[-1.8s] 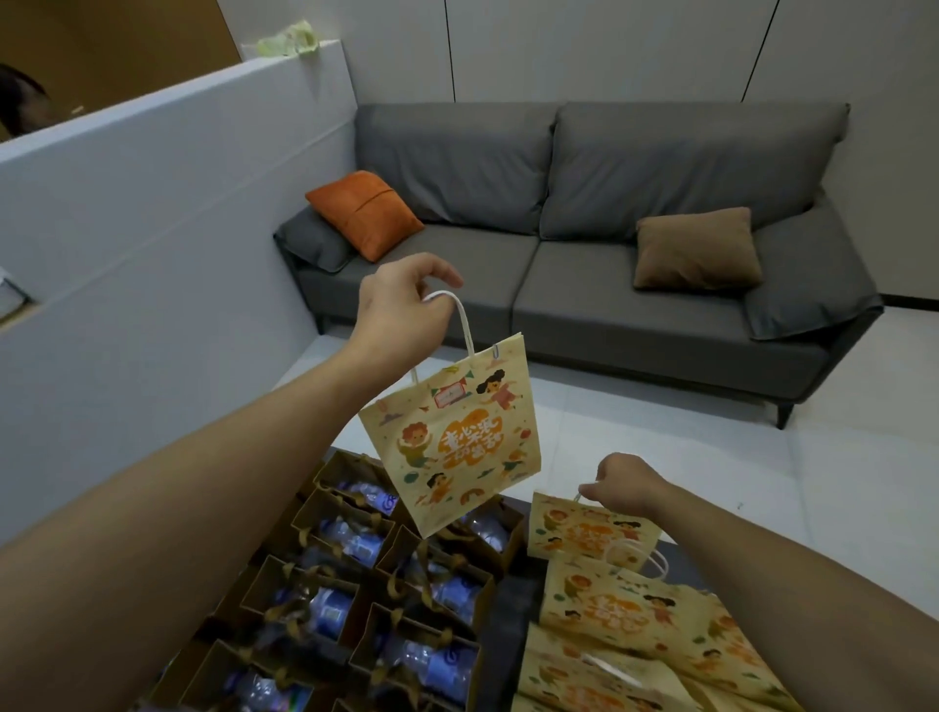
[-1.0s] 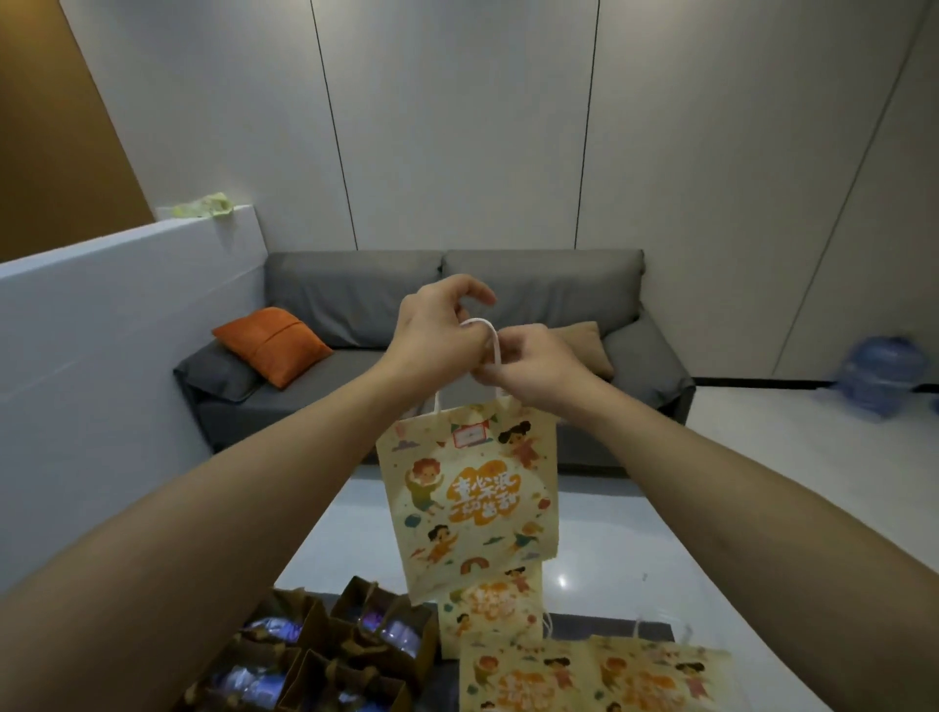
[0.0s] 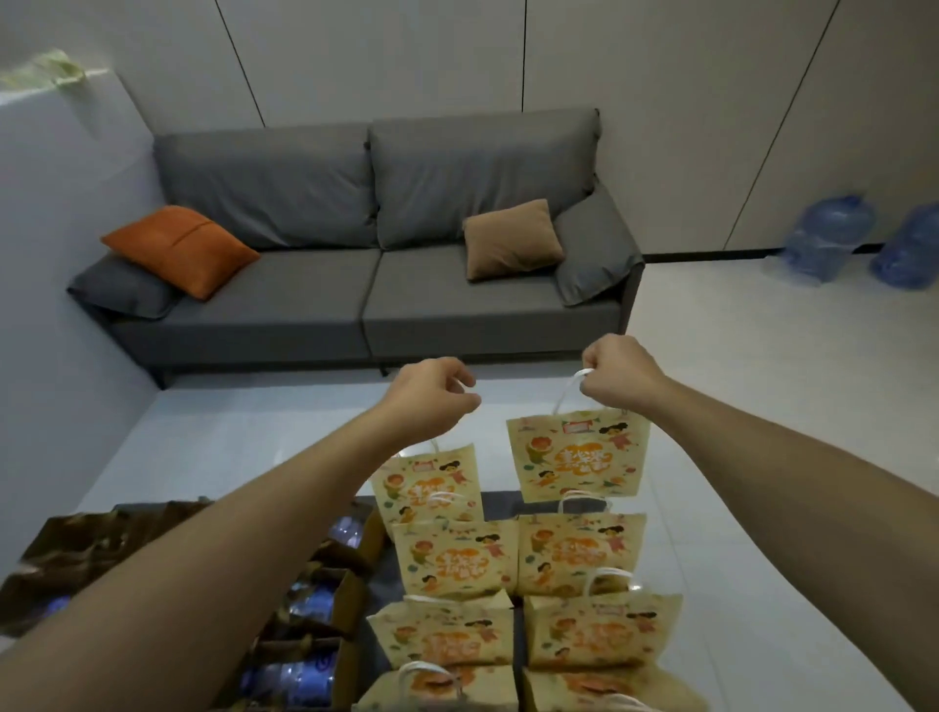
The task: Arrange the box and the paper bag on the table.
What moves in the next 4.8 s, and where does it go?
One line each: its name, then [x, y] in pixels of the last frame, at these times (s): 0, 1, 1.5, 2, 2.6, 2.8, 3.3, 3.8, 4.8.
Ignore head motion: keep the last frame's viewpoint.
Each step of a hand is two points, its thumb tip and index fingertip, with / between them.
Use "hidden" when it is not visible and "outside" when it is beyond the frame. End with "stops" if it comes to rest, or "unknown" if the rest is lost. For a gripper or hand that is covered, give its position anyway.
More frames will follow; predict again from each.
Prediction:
yellow printed paper bag: [581, 455] [562, 492] [565, 481] stops
yellow printed paper bag: [609, 690] [609, 690] [609, 690] [609, 690] outside outside outside outside outside
yellow printed paper bag: [458, 558] [458, 558] [458, 558] [458, 558] [458, 558] [458, 558] [458, 558] [470, 562] [412, 503]
left hand: [477, 390]/[474, 376] [511, 528]/[513, 516] [583, 614]/[571, 582] [573, 606]/[573, 582] [562, 656]/[579, 639] [547, 688]/[564, 670] [556, 703]/[570, 680] [467, 563]/[469, 527] [384, 409]/[404, 394]
right hand: [601, 384]/[603, 387] [612, 469]/[607, 451] [644, 614]/[637, 602] [632, 582]/[635, 583] [655, 689]/[652, 690] [650, 674]/[651, 681] [621, 711]/[628, 698] [570, 686]/[637, 682] [577, 529]/[648, 533]

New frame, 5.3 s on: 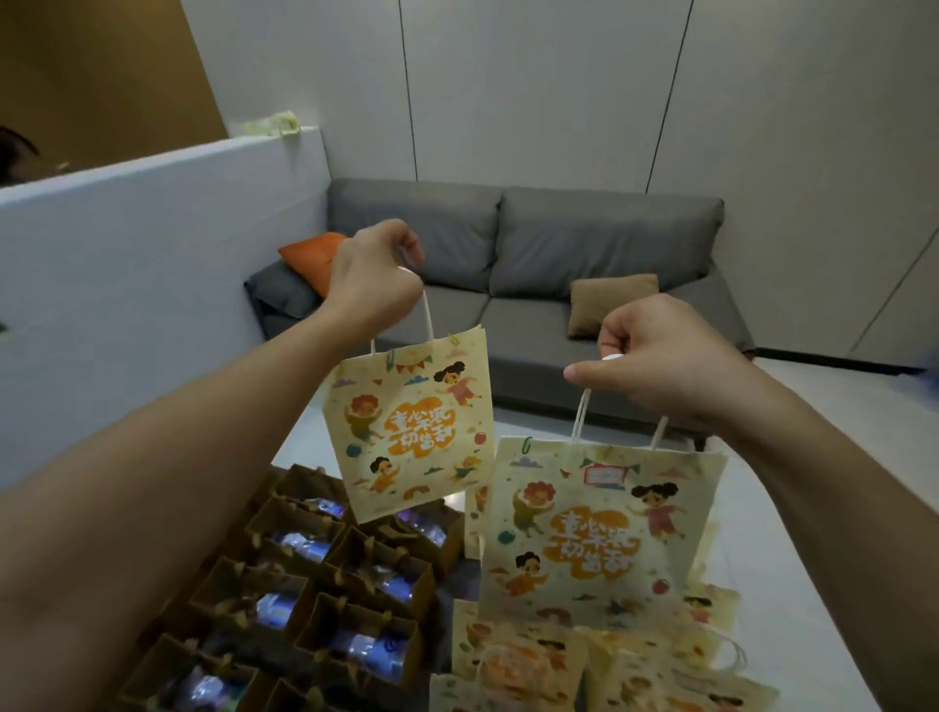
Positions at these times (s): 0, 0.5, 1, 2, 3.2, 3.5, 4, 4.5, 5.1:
yellow printed paper bag: [594, 536] [465, 495] [456, 535] outside stops
yellow printed paper bag: [411, 426] [342, 448] [374, 473] [540, 588] outside outside outside outside outside
yellow printed paper bag: hidden hidden hidden outside outside outside outside outside [677, 608]
left hand: [404, 284]/[421, 262] [318, 299]/[336, 283] [343, 365]/[357, 349] [586, 479]/[624, 453] outside outside outside outside [516, 595]/[517, 555]
right hand: [563, 367]/[609, 372] [480, 415]/[503, 413] [505, 510]/[510, 510] outside outside outside outside outside [689, 454]/[731, 490]

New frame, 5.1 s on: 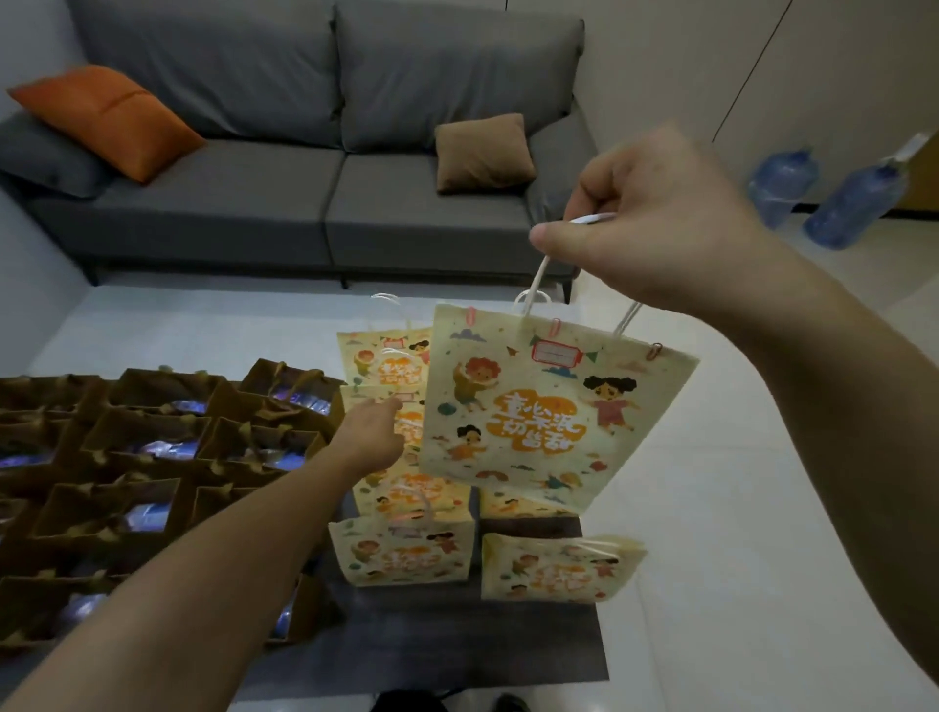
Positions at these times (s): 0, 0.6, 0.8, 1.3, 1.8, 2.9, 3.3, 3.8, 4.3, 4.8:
yellow printed paper bag: [546, 411] [500, 327] [465, 278] [414, 311] [399, 420] [416, 475] stops
yellow printed paper bag: [408, 477] [316, 413] [255, 383] [102, 353] [89, 382] [173, 452] [143, 605] outside outside outside
yellow printed paper bag: [403, 551] [403, 551] [403, 551] [403, 551] [403, 551] [407, 541] [431, 486] [454, 477] [419, 577] [411, 623]
left hand: [401, 432]/[399, 398] [335, 293]/[353, 280] [253, 236]/[269, 223] [39, 157]/[60, 138] [32, 185]/[54, 161] [128, 326]/[153, 304] [1, 333]/[28, 296] outside outside outside
right hand: [528, 222]/[570, 253] [439, 81]/[488, 109] outside outside/[311, 15] [334, 333]/[364, 342] [348, 499]/[387, 493] [354, 412]/[395, 409] [361, 376]/[406, 388] [321, 541]/[353, 553] [373, 625]/[375, 616]

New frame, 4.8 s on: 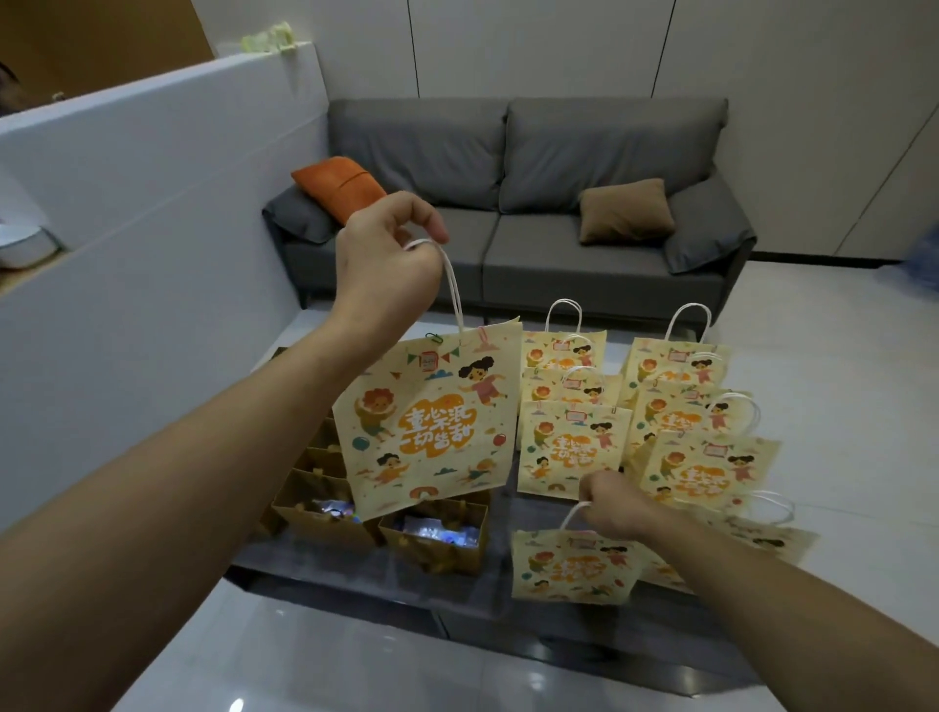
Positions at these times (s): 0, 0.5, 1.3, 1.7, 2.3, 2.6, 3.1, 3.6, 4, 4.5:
yellow printed paper bag: [675, 370] [675, 370] [675, 370] [675, 370] [675, 370] [675, 370] [675, 370] [675, 370] [686, 372] [728, 313]
yellow printed paper bag: [707, 470] [707, 470] [699, 474] [768, 496] [865, 509] [848, 514] [844, 518] [823, 524] [815, 533] [847, 533]
yellow printed paper bag: [433, 421] [518, 408] [655, 381] [700, 369] [719, 442] [719, 465] [723, 467] [699, 467] stops
left hand: [423, 250]/[442, 235] [554, 242]/[579, 229] [719, 255]/[749, 249] [778, 237]/[812, 231] [783, 351]/[806, 353] [793, 383]/[816, 389] [772, 388]/[791, 393] [758, 360]/[754, 371] [702, 324]/[695, 313] [762, 229]/[754, 238]
right hand: [586, 504]/[583, 504] [650, 508]/[653, 494] [730, 420]/[732, 408] [794, 406]/[829, 413] [893, 406]/[933, 428] [888, 418]/[924, 439] [881, 419]/[913, 439] [876, 433]/[890, 455] [873, 447]/[884, 466] [904, 427]/[916, 450]

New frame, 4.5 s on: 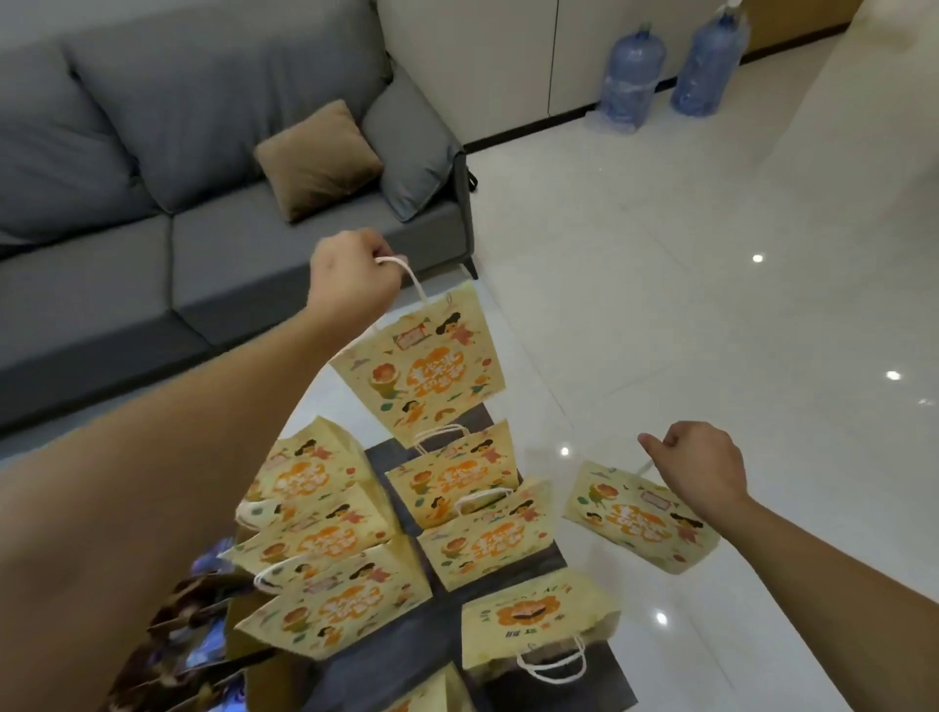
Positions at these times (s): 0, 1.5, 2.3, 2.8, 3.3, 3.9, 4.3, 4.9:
yellow printed paper bag: [425, 367] outside outside outside [356, 686] [361, 674] stops
yellow printed paper bag: [641, 517] [408, 415] [403, 370] [394, 349] [415, 426] [393, 440] [410, 421] [410, 421]
left hand: [396, 254]/[393, 270] outside [143, 643]/[136, 688] [247, 651]/[238, 683] [304, 689]/[299, 709] [353, 601]/[357, 581] [408, 531]/[411, 519] [459, 518]/[461, 515]
right hand: [647, 433]/[665, 462] [168, 132]/[224, 98] [244, 164]/[273, 138] [296, 214]/[317, 201] [365, 361]/[382, 352] [423, 416]/[407, 383] [472, 442]/[473, 438] [467, 425]/[469, 429]

